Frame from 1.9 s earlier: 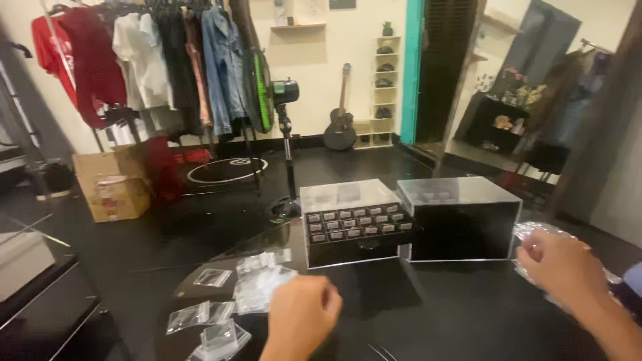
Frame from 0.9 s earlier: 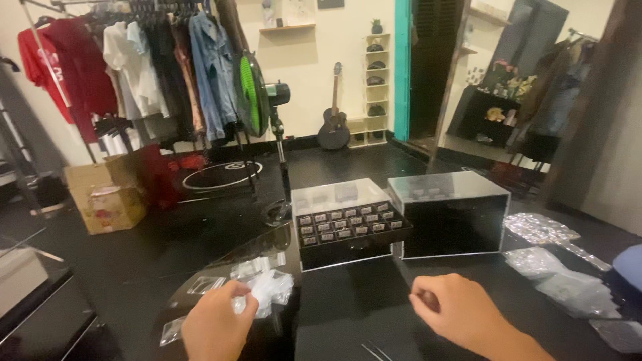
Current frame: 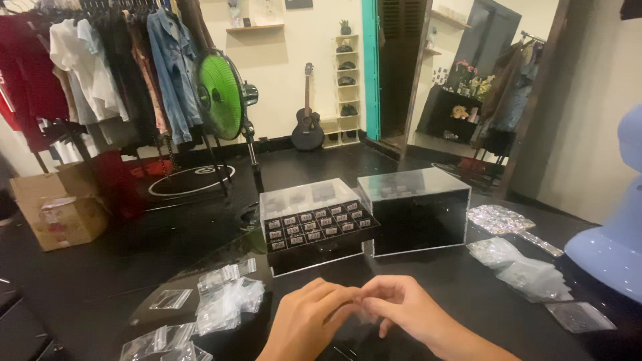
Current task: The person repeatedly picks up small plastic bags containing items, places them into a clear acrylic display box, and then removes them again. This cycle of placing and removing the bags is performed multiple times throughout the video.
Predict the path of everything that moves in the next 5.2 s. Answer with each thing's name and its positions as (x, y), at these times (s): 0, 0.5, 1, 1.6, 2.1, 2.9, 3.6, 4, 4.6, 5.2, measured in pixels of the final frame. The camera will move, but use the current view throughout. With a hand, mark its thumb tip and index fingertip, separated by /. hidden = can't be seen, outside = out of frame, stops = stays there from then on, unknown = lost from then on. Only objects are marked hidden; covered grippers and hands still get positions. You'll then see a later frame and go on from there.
small clear zip bag: (363, 310) (357, 314) (352, 314) (338, 300) (336, 299) (329, 296) (350, 320) (350, 315) (345, 312) (346, 310)
left hand: (353, 304)/(360, 296) (347, 319)/(357, 317) (371, 344)/(357, 286) (348, 307)/(336, 288) (345, 304)/(332, 291) (344, 301)/(326, 294) (343, 300)/(337, 306) (349, 307)/(341, 311) (341, 307)/(339, 307) (338, 298)/(338, 308)
right hand: (361, 301)/(355, 305) (355, 308)/(361, 315) (359, 312)/(364, 314) (355, 240)/(357, 247) (341, 232)/(338, 234) (337, 277)/(344, 282) (348, 302)/(349, 308) (350, 305)/(349, 310) (348, 301)/(349, 310) (358, 300)/(350, 299)

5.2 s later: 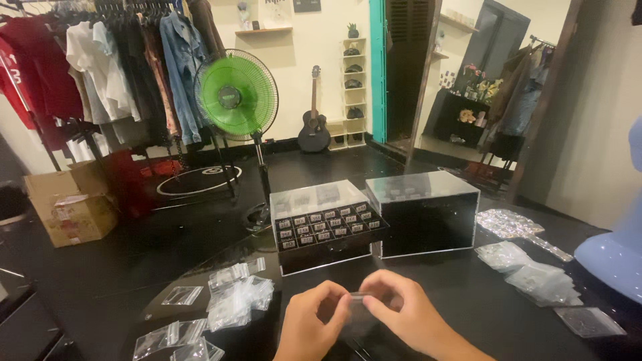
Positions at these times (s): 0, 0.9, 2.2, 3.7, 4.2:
small clear zip bag: (155, 341) (155, 341) (155, 341) hidden (168, 340)
left hand: (350, 298)/(349, 308) (350, 305)/(352, 311) (353, 307)/(352, 314) (198, 340)/(189, 321) (188, 341)/(186, 328)
right hand: (369, 300)/(361, 299) (365, 301)/(362, 308) (364, 305)/(364, 309) (432, 302)/(440, 305) (423, 311)/(427, 318)

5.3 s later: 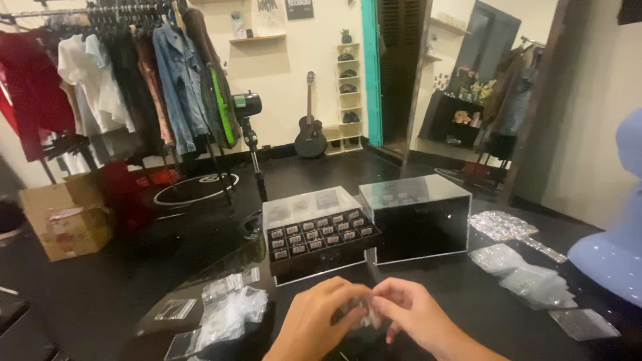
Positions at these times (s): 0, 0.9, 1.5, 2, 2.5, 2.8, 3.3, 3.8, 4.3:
small clear zip bag: (365, 313) (362, 336) (335, 313) (333, 312) (325, 305) (330, 306) (360, 322) (354, 330) (352, 325)
left hand: (364, 312)/(369, 300) (358, 330)/(364, 321) (357, 312)/(351, 296) (358, 314)/(351, 297) (355, 308)/(341, 290) (358, 310)/(343, 292) (364, 306)/(353, 306) (350, 319)/(348, 322) (350, 305)/(351, 310)
right hand: (370, 301)/(370, 306) (367, 320)/(374, 322) (362, 255)/(361, 258) (344, 237)/(339, 244) (329, 234)/(335, 238) (350, 288)/(350, 300) (370, 306)/(362, 309) (357, 316)/(360, 319) (360, 302)/(359, 309)

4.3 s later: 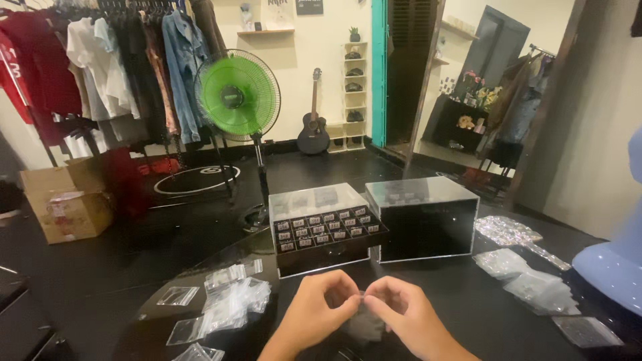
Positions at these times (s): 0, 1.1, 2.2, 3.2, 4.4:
left hand: (357, 301)/(357, 305) (359, 303)/(363, 305) (358, 314)/(354, 319) (351, 303)/(360, 307) (358, 301)/(361, 307)

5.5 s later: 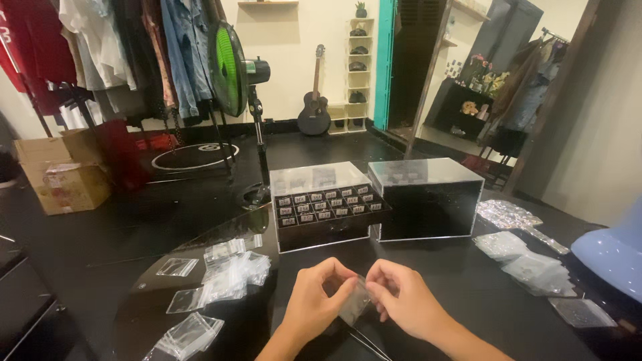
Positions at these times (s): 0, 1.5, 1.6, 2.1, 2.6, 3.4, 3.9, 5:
small clear zip bag: (356, 301) (365, 299) (364, 310) (387, 283) (515, 238) hidden hidden hidden
small clear zip bag: (186, 300) (186, 300) (186, 300) (186, 300) (186, 300) (188, 297) (263, 299) (369, 308)
left hand: (354, 281)/(354, 288) (363, 292)/(363, 296) (361, 284)/(360, 295) (352, 274)/(360, 274) (351, 291)/(357, 287) (200, 300)/(194, 292) (274, 303)/(271, 300) (366, 297)/(375, 296)
right hand: (371, 285)/(370, 294) (369, 281)/(373, 290) (370, 286)/(371, 294) (388, 262)/(388, 270) (509, 231)/(519, 236) (425, 251)/(437, 265) (381, 282)/(384, 286) (370, 287)/(377, 291)

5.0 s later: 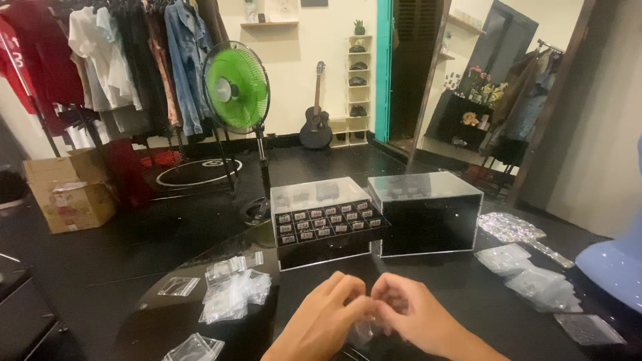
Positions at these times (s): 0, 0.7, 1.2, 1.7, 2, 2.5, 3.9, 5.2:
small clear zip bag: (365, 327) (359, 313) (361, 314) (354, 309) (352, 306) (350, 305) (347, 298) (365, 316)
left hand: (364, 315)/(373, 314) (382, 330)/(369, 293) (376, 316)/(368, 301) (368, 317)/(361, 297) (366, 314)/(359, 297) (364, 315)/(358, 299) (363, 304)/(351, 291) (358, 309)/(356, 308)
right hand: (368, 305)/(375, 309) (372, 316)/(376, 310) (370, 307)/(378, 307) (344, 209)/(344, 217) (342, 222)/(340, 222) (344, 222)/(344, 220) (354, 276)/(359, 281) (363, 305)/(367, 310)

